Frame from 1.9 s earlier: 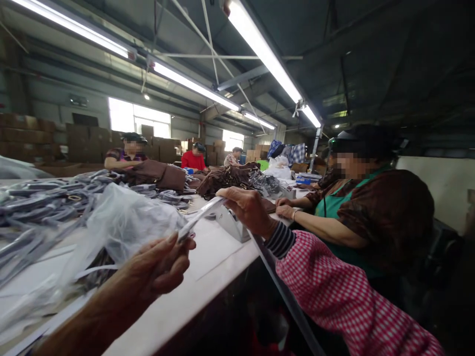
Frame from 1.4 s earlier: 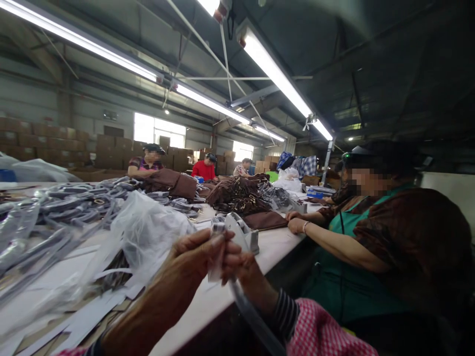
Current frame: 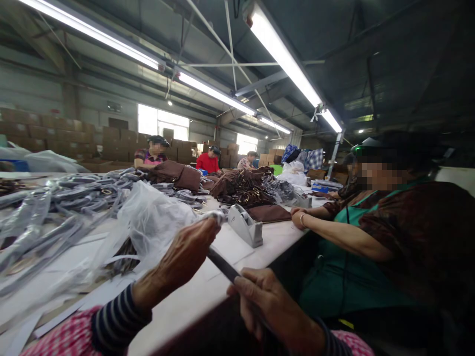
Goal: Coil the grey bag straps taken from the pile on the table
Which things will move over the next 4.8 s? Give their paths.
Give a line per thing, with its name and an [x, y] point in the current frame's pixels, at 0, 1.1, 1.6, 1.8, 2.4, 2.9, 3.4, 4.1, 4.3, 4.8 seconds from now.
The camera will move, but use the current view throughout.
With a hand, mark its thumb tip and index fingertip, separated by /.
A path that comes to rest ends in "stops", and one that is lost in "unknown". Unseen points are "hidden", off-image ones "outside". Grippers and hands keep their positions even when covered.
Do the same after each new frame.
long strap in a translucent grey plastic sleeve: [216, 242] [227, 242] [224, 204] [218, 203] [220, 255] [213, 242] [203, 220] [186, 233] [197, 236] [212, 261]
right hand: [234, 275]/[228, 293] [243, 242]/[241, 237] [243, 196]/[232, 210] [238, 210]/[232, 218] [216, 242]/[219, 256] [223, 214]/[225, 235] [207, 276]/[209, 252] [193, 277]/[182, 293] [202, 266]/[193, 278] [218, 273]/[214, 264]

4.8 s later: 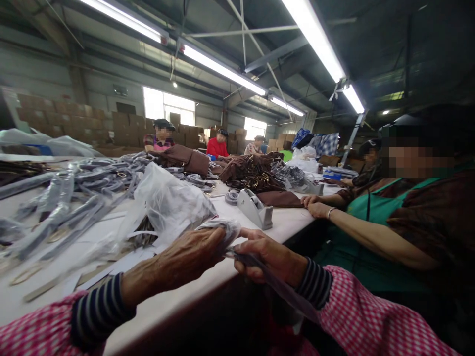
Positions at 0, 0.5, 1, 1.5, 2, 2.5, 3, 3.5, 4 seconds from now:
long strap in a translucent grey plastic sleeve: [226, 239] [226, 254] [231, 267] [222, 255] [276, 253] [306, 271] [291, 288] [288, 289] [297, 262]
left hand: [223, 252]/[222, 252] [229, 273]/[219, 277] [227, 293]/[230, 292] [222, 231]/[236, 251] [282, 245]/[275, 264] [312, 265]/[308, 292] [290, 290]/[276, 305] [297, 281]/[290, 309] [303, 263]/[298, 278]
right hand: [233, 249]/[228, 242] [240, 248]/[246, 256] [247, 252]/[258, 263] [290, 288]/[294, 293] outside/[371, 350] [310, 281]/[292, 276] [293, 307]/[297, 300] [305, 283]/[296, 284] [306, 253]/[296, 253]

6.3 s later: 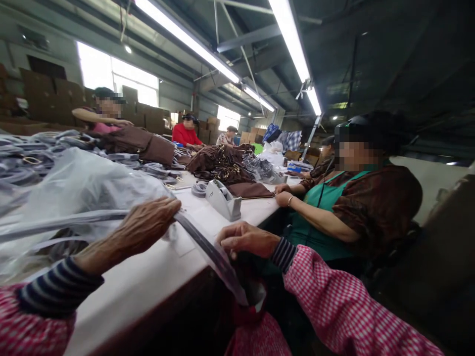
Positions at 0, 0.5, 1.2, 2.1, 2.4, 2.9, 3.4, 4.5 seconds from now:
long strap in a translucent grey plastic sleeve: [178, 220] [147, 212] [172, 242] [181, 237] [181, 235] [180, 238] [177, 240] [175, 231]
left hand: [178, 217]/[173, 219] [133, 205]/[136, 202] [161, 257]/[152, 258] [172, 238]/[158, 251] [174, 237]/[158, 251] [173, 238]/[158, 252] [161, 251]/[163, 253] [163, 235]/[159, 245]
right hand: [221, 249]/[219, 251] [227, 277]/[233, 280] [223, 246]/[236, 250] [237, 244]/[244, 248] [236, 238]/[241, 248] [237, 240]/[244, 248] [237, 235]/[247, 245] [253, 239]/[253, 243]

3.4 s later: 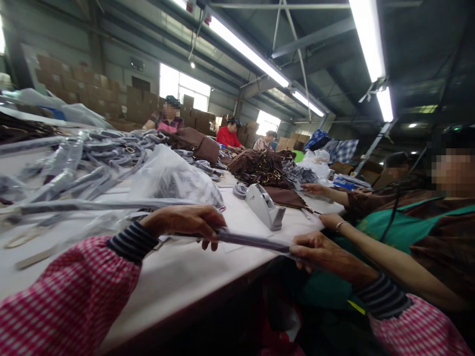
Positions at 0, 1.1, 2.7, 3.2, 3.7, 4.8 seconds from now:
long strap in a translucent grey plastic sleeve: [229, 237] [228, 229] [231, 235] [240, 218] [247, 234] [248, 252]
left hand: [218, 245]/[218, 247] [217, 230]/[212, 237] [221, 240]/[214, 237] [229, 221]/[232, 218] [247, 237]/[242, 238] [251, 252]/[242, 253]
right hand: [289, 249]/[296, 263] [309, 261]/[305, 264] [314, 242]/[322, 250] [315, 245]/[316, 252] [323, 272]/[321, 278] [268, 260]/[268, 280]

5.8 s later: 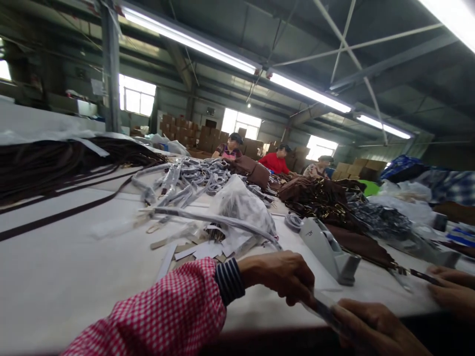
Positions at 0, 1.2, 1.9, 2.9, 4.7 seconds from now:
long strap in a translucent grey plastic sleeve: [315, 305] [312, 289] [309, 271] [304, 269] [300, 263]
left hand: [316, 312]/[303, 306] [319, 304]/[304, 297] [307, 276]/[295, 274] [308, 267]/[299, 267] [306, 271]/[297, 265]
right hand: [330, 303]/[340, 340] [313, 284]/[318, 315] [315, 268]/[315, 284] [303, 255]/[299, 267] [315, 265]/[306, 274]

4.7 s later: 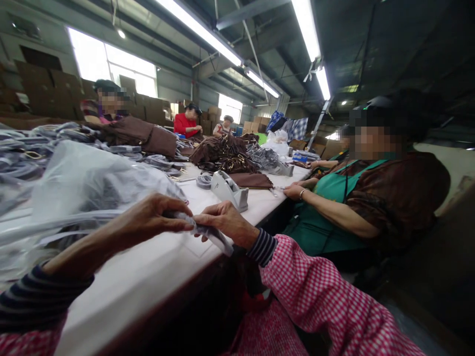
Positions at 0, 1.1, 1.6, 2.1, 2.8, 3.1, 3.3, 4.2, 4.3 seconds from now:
long strap in a translucent grey plastic sleeve: [187, 221] [150, 210] [159, 247] [162, 248] [201, 234] [203, 231] [204, 232] [197, 235] [197, 235]
right hand: [193, 217]/[195, 227] [165, 220]/[170, 221] [172, 255]/[170, 240] [199, 266]/[201, 261] [218, 241]/[215, 234] [216, 237]/[217, 231] [218, 238]/[218, 233] [213, 239]/[216, 240] [212, 239]/[215, 240]

